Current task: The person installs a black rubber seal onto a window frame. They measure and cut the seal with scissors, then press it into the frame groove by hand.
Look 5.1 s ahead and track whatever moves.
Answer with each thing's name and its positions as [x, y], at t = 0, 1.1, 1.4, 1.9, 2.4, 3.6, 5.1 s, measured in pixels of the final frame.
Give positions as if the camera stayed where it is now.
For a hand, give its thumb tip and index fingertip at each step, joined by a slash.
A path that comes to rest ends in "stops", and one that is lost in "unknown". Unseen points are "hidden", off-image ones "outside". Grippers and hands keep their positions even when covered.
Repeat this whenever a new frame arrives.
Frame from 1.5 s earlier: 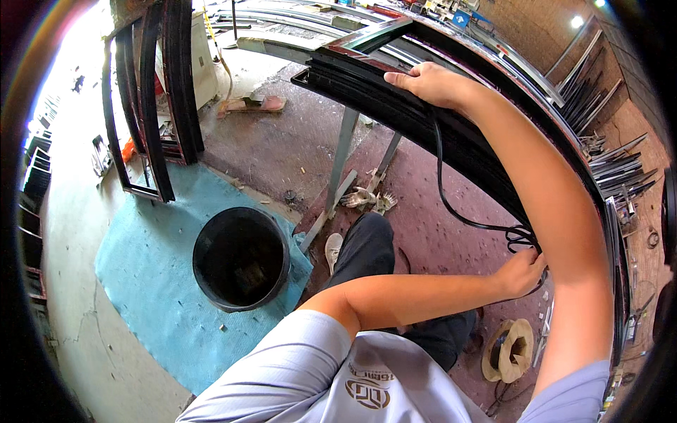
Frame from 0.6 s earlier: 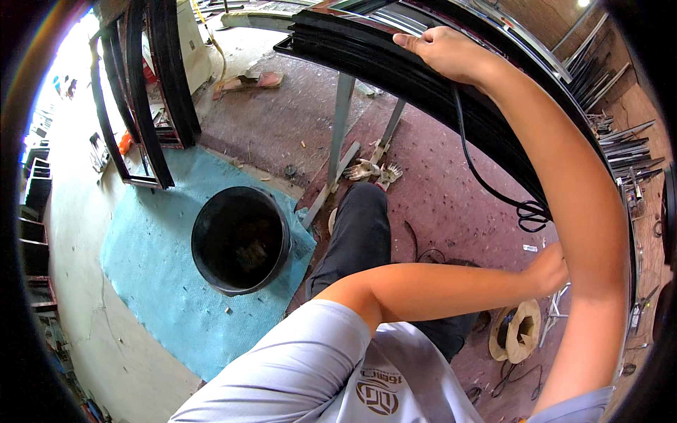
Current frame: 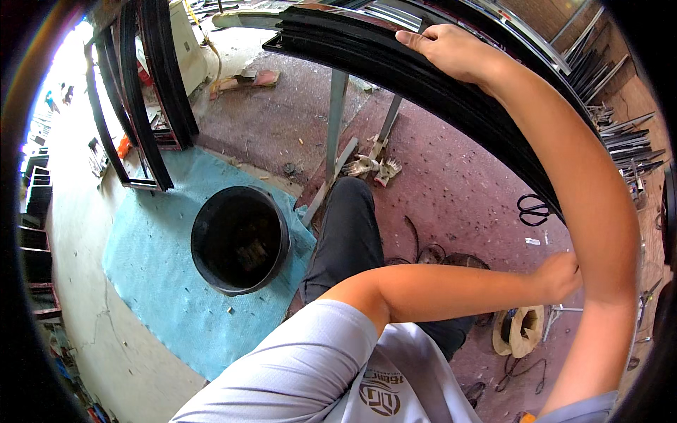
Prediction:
black window frame with red tape: [481, 106] [495, 103] [489, 110] [488, 110] [489, 105] [493, 105] [510, 119]
black rubber seal strip: [508, 159] [522, 159] [522, 166] [529, 172] [530, 167] [524, 167] [530, 171]
left hand: [586, 274]/[594, 261] [584, 262]/[583, 259] [581, 262]/[577, 263] [591, 237]/[584, 254] [591, 241]/[581, 260] [590, 224]/[586, 239] [590, 219]/[586, 236]
right hand: [396, 37]/[421, 45] [422, 56]/[441, 63] [427, 63]/[447, 62] [438, 70]/[451, 61] [445, 71]/[460, 70] [463, 83]/[474, 87] [480, 90]/[485, 94]

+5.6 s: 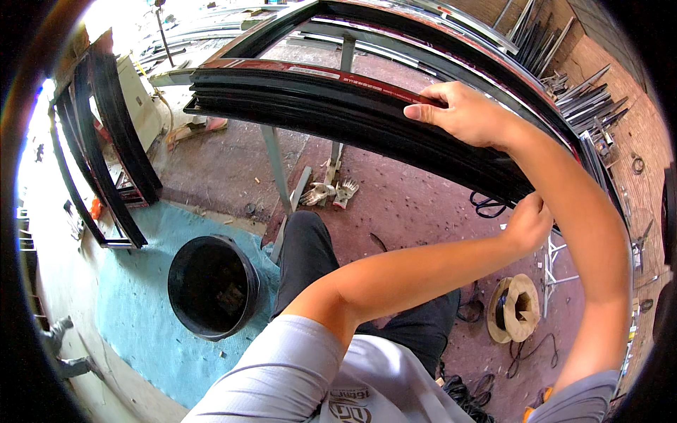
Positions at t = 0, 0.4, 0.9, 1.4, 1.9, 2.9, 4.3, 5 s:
black window frame with red tape: [418, 125] [421, 126] [422, 131] [427, 135] [421, 141] [430, 141] [449, 173] [494, 206]
black rubber seal strip: [487, 169] [496, 168] [507, 178] [514, 193] [476, 176] [350, 144] [416, 183] [546, 262]
left hand: [554, 197]/[554, 208] [558, 186]/[562, 190] [556, 196]/[561, 198] [532, 228]/[526, 218] [400, 145]/[406, 136] [337, 33]/[328, 55] [304, 37]/[307, 47] [431, 89]/[414, 95]
right hand: [404, 115]/[422, 113] [409, 119]/[426, 109] [418, 121]/[428, 107] [430, 119]/[438, 108] [563, 163]/[560, 185] [578, 209]/[572, 225] [470, 282]/[464, 288] [576, 327]/[575, 325]

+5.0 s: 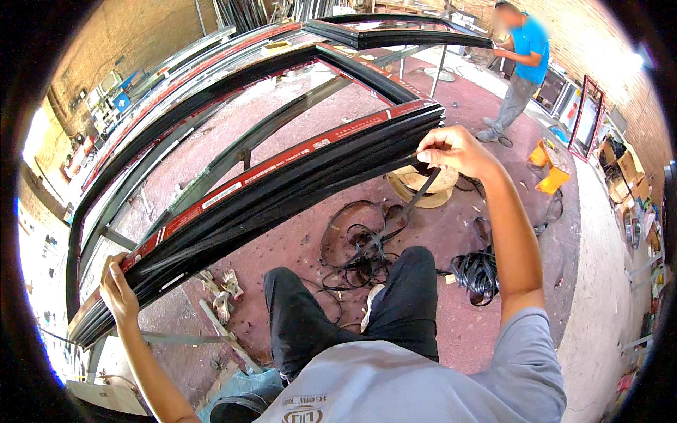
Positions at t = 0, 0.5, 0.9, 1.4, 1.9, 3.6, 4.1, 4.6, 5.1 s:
black window frame with red tape: [259, 190] [252, 206] [265, 211] [314, 177] stops
black rubber seal strip: [275, 206] [263, 211] [281, 213] [363, 141] [382, 148] [242, 275] [350, 169] [369, 159] [372, 152]
dark-handled scissors: hidden hidden hidden hidden hidden [244, 183] [371, 253] [447, 235] [477, 193]
left hand: [111, 262]/[122, 259] [109, 271]/[115, 264] [98, 264]/[107, 269] [370, 98]/[357, 99] [463, 138]/[440, 131] [469, 143]/[460, 137] [459, 140]/[445, 139] [462, 138]/[454, 136] [461, 138]/[448, 137]
right hand: [422, 158]/[421, 156] [434, 147]/[433, 145] [454, 152]/[449, 145] [463, 101]/[453, 97] [460, 132]/[453, 126] [245, 202]/[255, 201] [353, 274]/[358, 275] [422, 252]/[424, 265] [451, 204]/[450, 227]

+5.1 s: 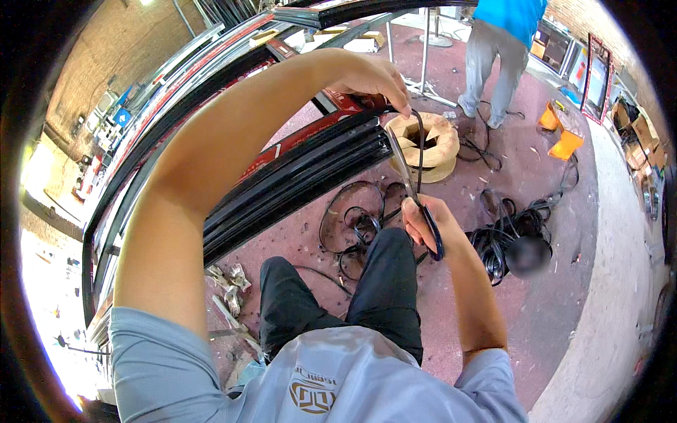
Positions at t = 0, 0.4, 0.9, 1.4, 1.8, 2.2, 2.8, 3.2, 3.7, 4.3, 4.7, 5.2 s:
black rubber seal strip: [286, 159] [289, 158] [289, 156] [292, 155] [276, 180] [276, 180] [205, 245] [206, 238] [173, 259] [169, 268] [194, 258] [188, 292]
dark-handled scissors: [413, 192] [407, 180] [406, 174] [407, 176] [462, 204] [502, 257] [472, 306] [456, 312] [437, 303] [431, 303] [420, 300] [439, 259]
long loose length of black rubber seal: hidden hidden hidden hidden [433, 158] [475, 254] [450, 325] [434, 330] [411, 321] [397, 312] [394, 303] [376, 296]
left hand: [409, 115]/[398, 115] [405, 114]/[397, 111] [403, 116]/[397, 113] [404, 115]/[399, 113] [424, 104]/[412, 105] [470, 251]/[469, 230] [306, 186]/[308, 160] [308, 208]/[310, 184] [315, 208]/[313, 198] [316, 207]/[311, 195] [349, 188]/[344, 184] [385, 212]/[373, 196]
right hand: [402, 199]/[410, 224] [397, 181]/[410, 211] [394, 174]/[418, 209] [389, 181]/[416, 210] [432, 208]/[434, 226] [460, 259]/[462, 264] [464, 301]/[468, 305] [449, 307]/[453, 306] [428, 295]/[431, 292] [419, 294]/[421, 290] [407, 289]/[410, 285] [424, 252]/[416, 249]

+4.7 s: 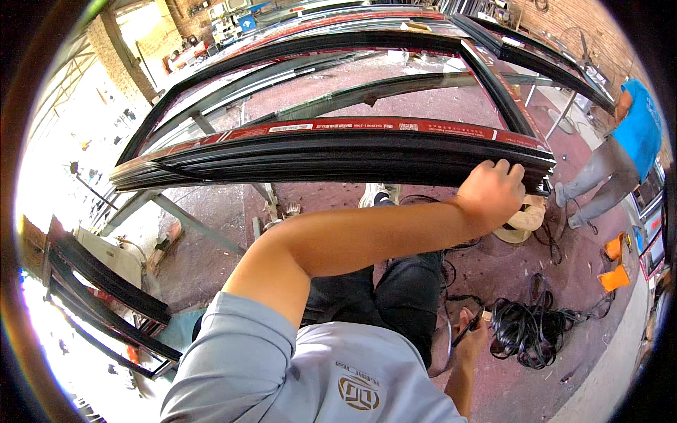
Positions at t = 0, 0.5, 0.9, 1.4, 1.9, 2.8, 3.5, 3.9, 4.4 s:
black rubber seal strip: [333, 164] [303, 191] [311, 210] [368, 211] [404, 146] [484, 231] [457, 232] stops
dark-handled scissors: [468, 328] [510, 299] [556, 296] [571, 280] [602, 180] [493, 306] [474, 299] stops
long loose length of black rubber seal: [450, 317] [451, 301] [439, 328] [467, 297] stops
left hand: [509, 199]/[506, 193] [539, 230]/[540, 214] [517, 273]/[524, 258] [518, 257]/[530, 237] [551, 152]/[544, 142] [488, 252]/[483, 246] [465, 249]/[459, 248] [461, 251]/[453, 250] [463, 253]/[455, 252]
right hand: [465, 312]/[466, 311] [504, 287]/[495, 282] [537, 284]/[536, 270] [550, 259]/[549, 264] [572, 161]/[582, 177] [491, 323]/[477, 328] [475, 312]/[464, 326] stops

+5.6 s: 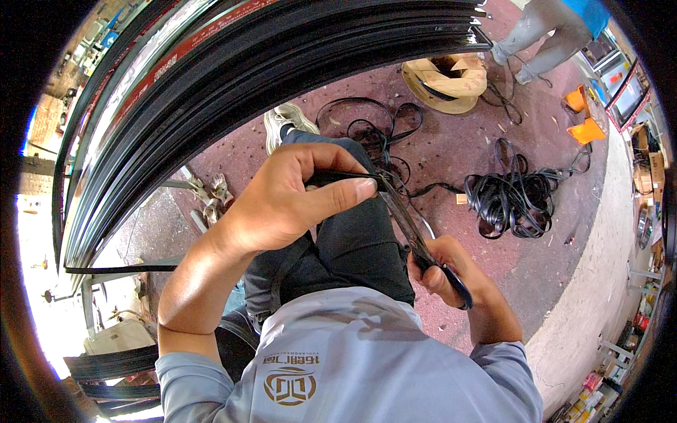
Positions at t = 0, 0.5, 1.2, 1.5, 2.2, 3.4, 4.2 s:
black rubber seal strip: [341, 176] [339, 178] [343, 183] [345, 181] [351, 182] [345, 197] [174, 254]
dark-handled scissors: [420, 249] [418, 251] [414, 255] [416, 256] [422, 259] [424, 265] [362, 157]
left hand: [377, 191]/[365, 184] [375, 194]/[365, 187] [377, 201]/[366, 193] [375, 202]/[366, 196] [378, 201]/[372, 190] [375, 216]/[367, 209] [349, 215]/[354, 206]
right hand: [433, 279]/[424, 280] [418, 278]/[424, 282] [427, 284]/[419, 285] [423, 283]/[419, 289] [429, 291]/[421, 285] [427, 298]/[430, 289] [341, 172]/[363, 169]

